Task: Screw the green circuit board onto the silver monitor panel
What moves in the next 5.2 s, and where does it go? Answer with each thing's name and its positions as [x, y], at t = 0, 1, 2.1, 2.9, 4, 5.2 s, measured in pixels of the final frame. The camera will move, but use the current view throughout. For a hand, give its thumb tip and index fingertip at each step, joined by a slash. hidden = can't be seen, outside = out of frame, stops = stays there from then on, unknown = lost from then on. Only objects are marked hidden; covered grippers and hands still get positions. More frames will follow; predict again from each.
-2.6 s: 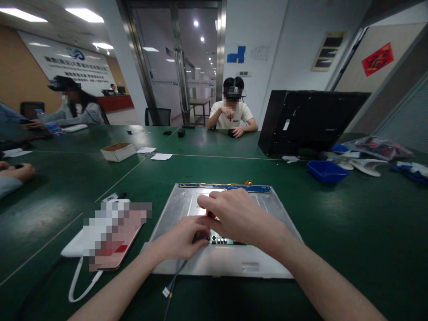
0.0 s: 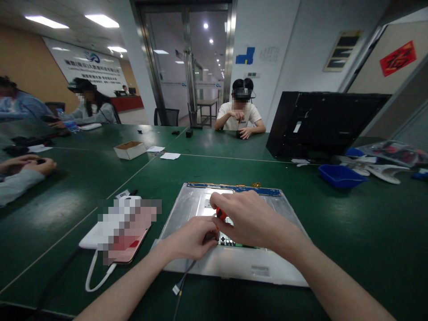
orange-handled screwdriver: [220, 215] [220, 215] [221, 216] [224, 212] [230, 208] [222, 214]
right hand: [220, 218]/[218, 214] [222, 220]/[218, 216] [216, 220]/[219, 213] [219, 215]/[222, 208] [223, 212]/[226, 203] [217, 220]/[220, 213]

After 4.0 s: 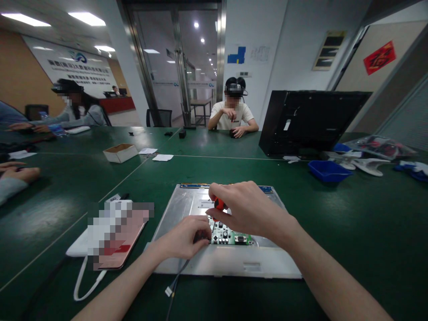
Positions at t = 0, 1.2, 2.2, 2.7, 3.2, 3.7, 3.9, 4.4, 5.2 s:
orange-handled screwdriver: [218, 207] [211, 214] [210, 213] [210, 213] [210, 212] [212, 211] [212, 210] [232, 191] [263, 200]
left hand: [207, 243]/[209, 244] [207, 242]/[211, 243] [207, 240]/[211, 241] [207, 241]/[210, 243] [208, 241]/[211, 244] [207, 241]/[209, 243] [207, 242]/[208, 243] [201, 220]/[202, 222] [206, 200]/[208, 202]
right hand: [211, 212]/[215, 203] [206, 219]/[209, 212] [205, 219]/[208, 211] [206, 220]/[208, 210] [208, 215]/[206, 210] [209, 216]/[207, 208] [207, 216]/[208, 208] [225, 199]/[232, 186] [266, 198]/[268, 200]

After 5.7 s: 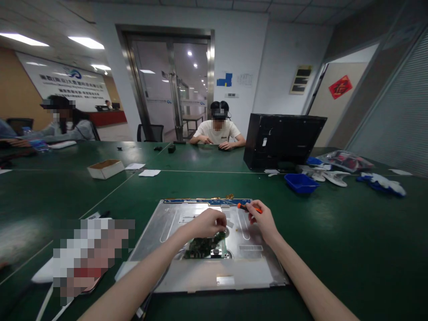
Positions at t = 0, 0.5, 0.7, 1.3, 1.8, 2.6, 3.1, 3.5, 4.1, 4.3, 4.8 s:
orange-handled screwdriver: [244, 207] [241, 208] [241, 206] [238, 208] [238, 207] [243, 198] [228, 196] [225, 203] stops
right hand: [248, 205]/[250, 209] [245, 207]/[247, 210] [248, 204]/[247, 208] [244, 209]/[245, 209] [243, 210]/[245, 209] [248, 191]/[249, 193] [221, 202]/[228, 199] [222, 209]/[226, 204] stops

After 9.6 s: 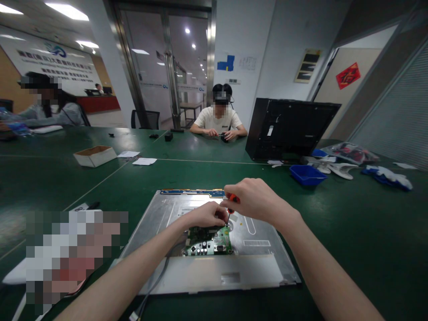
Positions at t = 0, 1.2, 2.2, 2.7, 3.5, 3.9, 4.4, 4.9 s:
right hand: [224, 203]/[232, 201] [228, 203]/[231, 197] [232, 203]/[230, 198] [234, 204]/[230, 199] [229, 200]/[230, 194] [232, 205]/[230, 198] [228, 204]/[229, 196] [231, 201]/[229, 195]

